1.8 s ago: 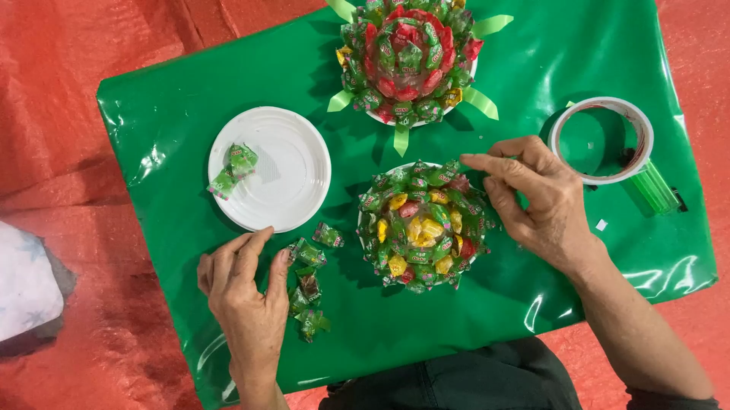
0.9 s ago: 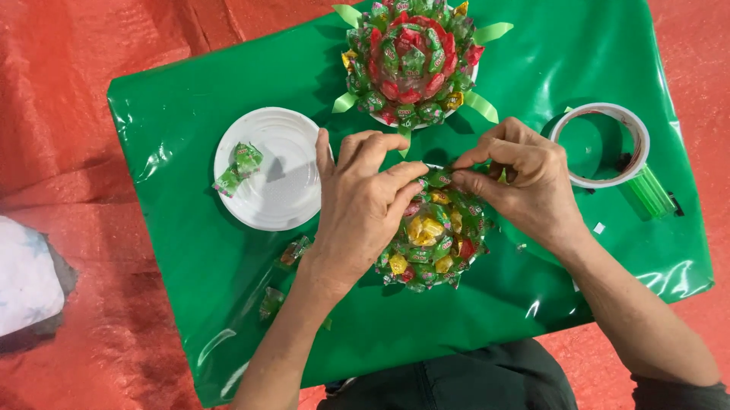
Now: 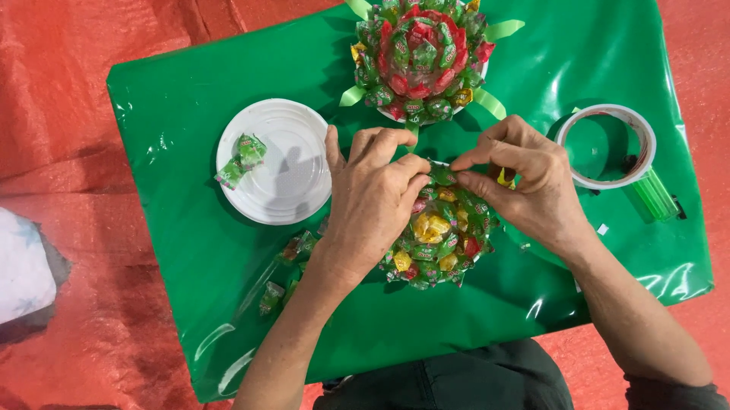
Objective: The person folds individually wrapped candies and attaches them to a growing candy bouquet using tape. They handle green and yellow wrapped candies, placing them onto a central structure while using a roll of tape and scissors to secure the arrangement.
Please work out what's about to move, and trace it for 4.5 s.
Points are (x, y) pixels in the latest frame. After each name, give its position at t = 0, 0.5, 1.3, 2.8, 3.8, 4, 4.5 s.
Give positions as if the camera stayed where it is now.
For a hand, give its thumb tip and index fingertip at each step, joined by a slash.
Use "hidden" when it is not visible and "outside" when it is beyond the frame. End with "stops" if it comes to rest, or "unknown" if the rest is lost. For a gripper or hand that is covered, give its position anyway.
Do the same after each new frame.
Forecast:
green wrapped candy: (316, 247) (316, 247) (316, 247) (360, 286) (463, 301) (455, 303) (456, 293)
left hand: (428, 181)/(424, 172) (366, 175)/(364, 163) (262, 284)/(256, 271) (342, 282)/(367, 282) (423, 335)/(443, 309) (412, 315)/(429, 284) (430, 314)/(435, 292)
right hand: (456, 180)/(453, 164) (563, 112)/(556, 105) (605, 96)/(593, 88) (563, 114)/(554, 109) (485, 305)/(480, 286) (476, 295)/(465, 288) (484, 290)/(485, 290)

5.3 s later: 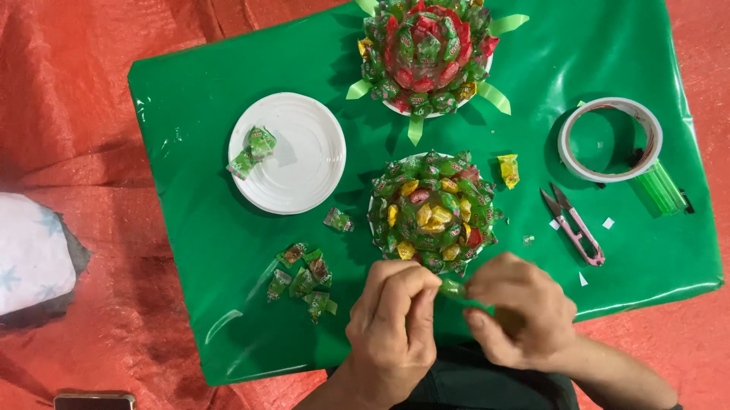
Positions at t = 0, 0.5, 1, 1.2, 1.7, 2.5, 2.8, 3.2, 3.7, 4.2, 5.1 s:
green wrapped candy: (453, 289) (455, 291) (453, 305) (393, 295) (453, 331) (455, 325) (433, 341) (429, 346) (442, 370) (435, 348) (428, 343)
left hand: (426, 287)/(433, 278) (427, 305)/(438, 273) (429, 299)/(436, 298) (369, 296)/(370, 292) (432, 325)/(435, 323) (433, 318)/(449, 306) (415, 335)/(422, 332) (418, 340)/(413, 337) (430, 367)/(426, 364) (419, 350)/(424, 343) (415, 343)/(412, 345)
right hand: (473, 313)/(473, 296) (476, 293)/(478, 281) (463, 330)/(472, 317) (564, 269)/(552, 282) (479, 356)/(470, 299) (468, 330)/(467, 348) (457, 374)/(438, 327) (438, 357)/(439, 345) (442, 386)/(443, 367) (431, 360)/(433, 343) (430, 357)/(425, 319)

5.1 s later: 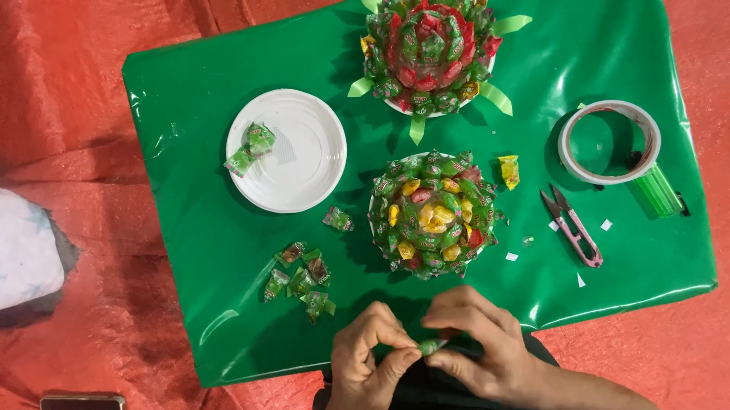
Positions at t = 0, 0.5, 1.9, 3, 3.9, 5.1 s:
green wrapped candy: (429, 346) (438, 335) (277, 281) (312, 241) hidden hidden
left hand: (416, 347)/(413, 349) (410, 351)/(418, 320) (260, 287)/(258, 278) (298, 240)/(294, 225) (325, 236)/(330, 226) (275, 221)/(270, 205)
right hand: (431, 361)/(426, 322) (457, 341)/(441, 331) (624, 171)/(622, 170) (600, 181)/(594, 178) (586, 176)/(582, 172) (598, 173)/(589, 168)

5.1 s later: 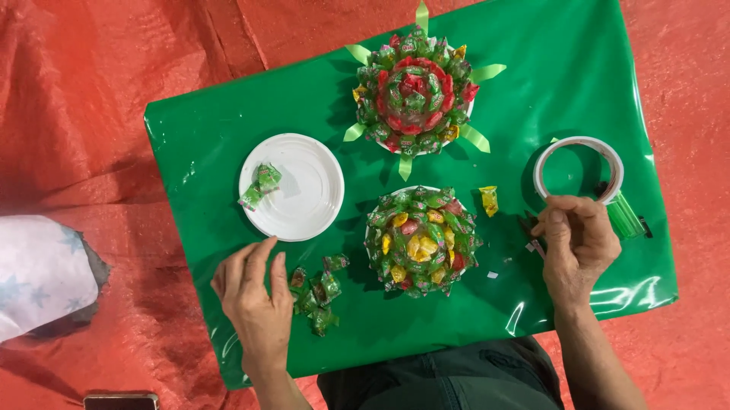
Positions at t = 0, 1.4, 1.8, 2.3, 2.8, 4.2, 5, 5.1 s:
green wrapped candy: hidden (265, 292) (379, 339) (425, 360) (423, 361) (411, 361) (417, 344) (417, 351)
left hand: (281, 255)/(276, 241) (259, 305)/(253, 295) (366, 344)/(366, 338) (395, 361)/(398, 346) (417, 366)/(414, 357) (391, 358)/(398, 353) (405, 348)/(406, 341) (405, 355)/(406, 349)
right hand: (557, 209)/(551, 203) (594, 211)/(591, 207) (492, 346)/(479, 330) (439, 364)/(441, 348) (433, 348)/(420, 345) (415, 372)/(417, 353) (426, 355)/(433, 339) (424, 362)/(430, 344)

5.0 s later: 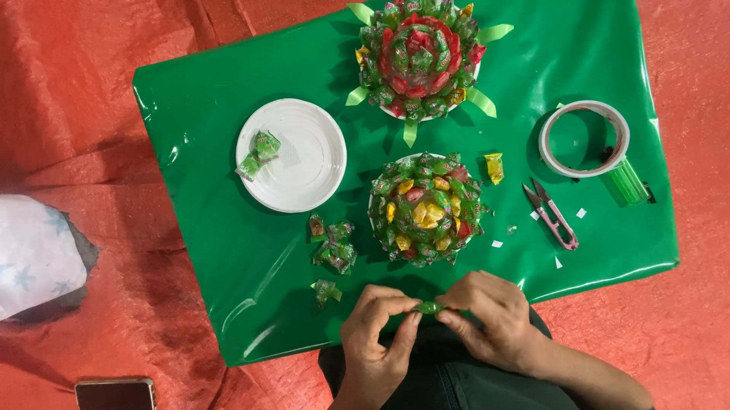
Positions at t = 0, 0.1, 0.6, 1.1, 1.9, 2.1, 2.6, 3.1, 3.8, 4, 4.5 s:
green wrapped candy: (428, 307) (428, 315) (418, 322) (422, 331) (431, 317) (432, 324) (428, 319) (429, 312) (429, 339) (430, 334) (439, 336)
left hand: (416, 311)/(417, 305) (416, 318)/(416, 313) (403, 324)/(403, 321) (410, 330)/(414, 324) (419, 320)/(424, 313) (417, 320)/(423, 318) (414, 320)/(415, 327) (416, 320)/(416, 325) (416, 329)/(422, 327) (414, 329)/(416, 335) (423, 328)/(427, 326)
right hand: (438, 317)/(443, 303) (437, 324)/(441, 308) (422, 331)/(432, 318) (427, 338)/(438, 336) (437, 322)/(450, 314) (435, 351)/(455, 330) (438, 330)/(450, 327) (438, 319)/(452, 314) (443, 366)/(449, 361) (448, 340)/(456, 345) (459, 361)/(465, 363)

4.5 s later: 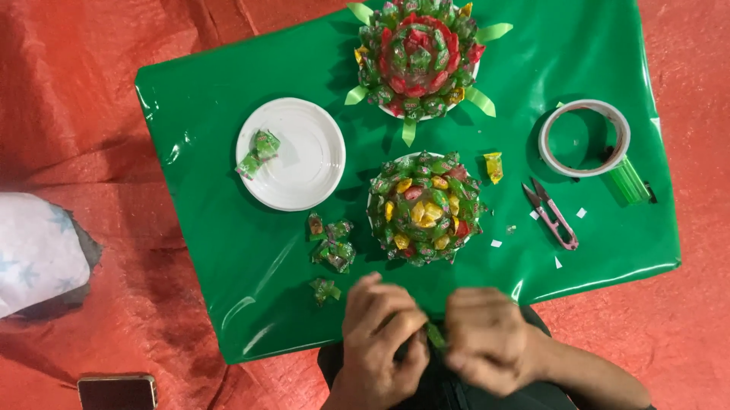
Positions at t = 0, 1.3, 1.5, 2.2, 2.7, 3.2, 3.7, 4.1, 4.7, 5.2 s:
green and brown wrapped candy: (341, 259) (341, 259) (341, 259) (421, 320) (426, 341) (421, 328) (350, 296) (316, 285) (285, 284) (291, 257)
green plastic lighter: (630, 181) (630, 181) (630, 181) (630, 181) (630, 181) (630, 181) (630, 181) (615, 181) hidden hidden
left hand: (419, 326)/(423, 325) (348, 277)/(332, 252) (338, 265)/(329, 253) (413, 312)/(419, 316) (417, 334)/(430, 317) (415, 326)/(415, 325) (344, 304)/(340, 293) (309, 295)/(307, 281) (279, 295)/(276, 283) (280, 270)/(274, 259)
right hand: (454, 360)/(461, 361) (558, 220)/(553, 219) (553, 228)/(547, 224) (433, 349)/(415, 303) (440, 345)/(429, 325) (444, 329)/(447, 329) (636, 207)/(640, 200) (610, 194)/(624, 181) (509, 197)/(515, 173) (514, 171)/(512, 161)

